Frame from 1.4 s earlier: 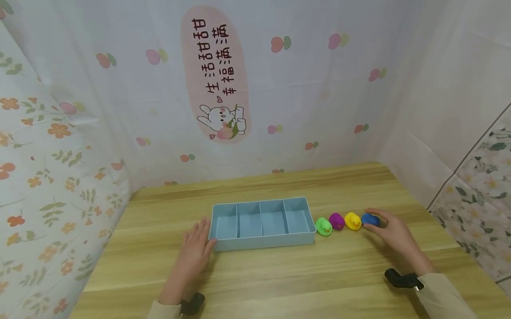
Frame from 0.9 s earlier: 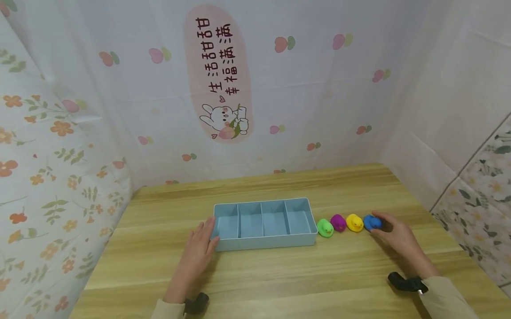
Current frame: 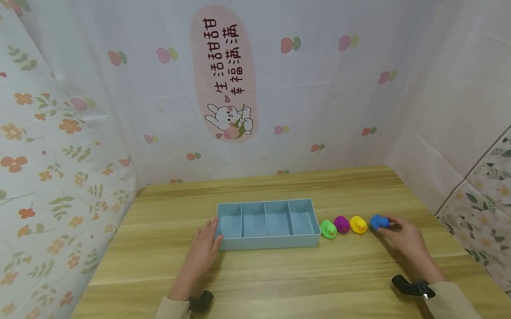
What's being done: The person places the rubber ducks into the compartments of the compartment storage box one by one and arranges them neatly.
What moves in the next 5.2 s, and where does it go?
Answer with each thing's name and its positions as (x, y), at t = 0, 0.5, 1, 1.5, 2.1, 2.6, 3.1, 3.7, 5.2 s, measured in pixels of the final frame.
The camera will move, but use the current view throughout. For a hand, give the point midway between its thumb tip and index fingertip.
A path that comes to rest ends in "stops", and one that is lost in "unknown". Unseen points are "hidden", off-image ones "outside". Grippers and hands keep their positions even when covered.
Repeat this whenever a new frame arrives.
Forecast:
blue rubber duck: (379, 222) (375, 213) (355, 211) (339, 210) (319, 211) (307, 212) (295, 212) (276, 212) (235, 215)
right hand: (385, 223) (381, 214) (361, 211) (344, 212) (322, 212) (312, 214) (298, 214) (278, 214) (235, 217)

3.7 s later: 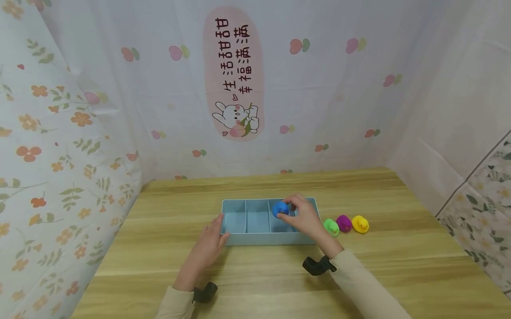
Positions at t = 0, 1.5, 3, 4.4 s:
blue rubber duck: (281, 209) (240, 211) (232, 222) (236, 223)
right hand: (282, 212) (240, 213) (237, 224) (253, 212)

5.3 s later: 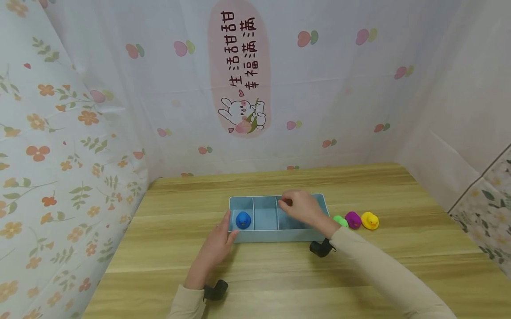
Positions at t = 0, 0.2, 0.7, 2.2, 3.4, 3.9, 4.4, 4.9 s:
yellow rubber duck: (370, 221) (370, 221) (370, 221) (370, 221) (370, 220) (371, 216) (366, 211) (356, 207)
right hand: (283, 207) (291, 207) (308, 205) (370, 207) (372, 221) (374, 218) (369, 212) (360, 209)

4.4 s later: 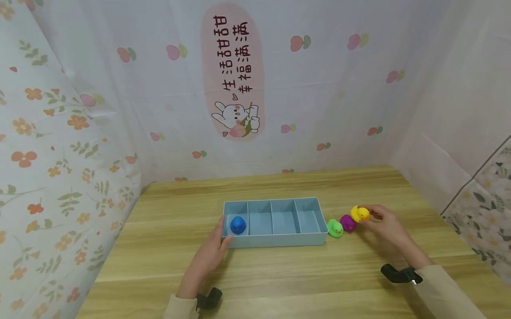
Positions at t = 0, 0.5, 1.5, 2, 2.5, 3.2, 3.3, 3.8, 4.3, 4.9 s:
yellow rubber duck: (360, 214) (351, 211) (320, 209) (306, 209) (289, 207) (270, 210) (268, 211) (260, 220) stops
right hand: (364, 215) (354, 212) (323, 210) (309, 210) (291, 209) (272, 213) (269, 214) (262, 223) stops

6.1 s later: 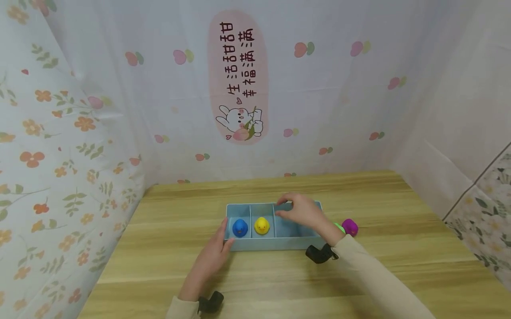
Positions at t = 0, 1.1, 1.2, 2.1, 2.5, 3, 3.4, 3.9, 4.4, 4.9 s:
purple rubber duck: (350, 228) (350, 228) (350, 228) (350, 228) (350, 225) (351, 225) (353, 224) (348, 215) (332, 214) (312, 216)
right hand: (279, 211) (319, 206) (324, 206) (351, 219) (352, 226) (351, 229) (354, 225) (349, 215) (334, 215) (313, 219)

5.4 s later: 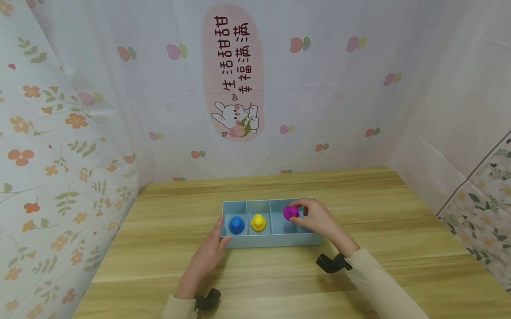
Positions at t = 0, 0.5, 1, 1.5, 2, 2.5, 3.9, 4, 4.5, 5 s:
purple rubber duck: (291, 213) (283, 218) (282, 220) stops
right hand: (293, 216) (286, 222) (284, 224) (283, 226) (282, 224) (286, 215) (329, 212) (331, 214) (336, 225) (338, 230)

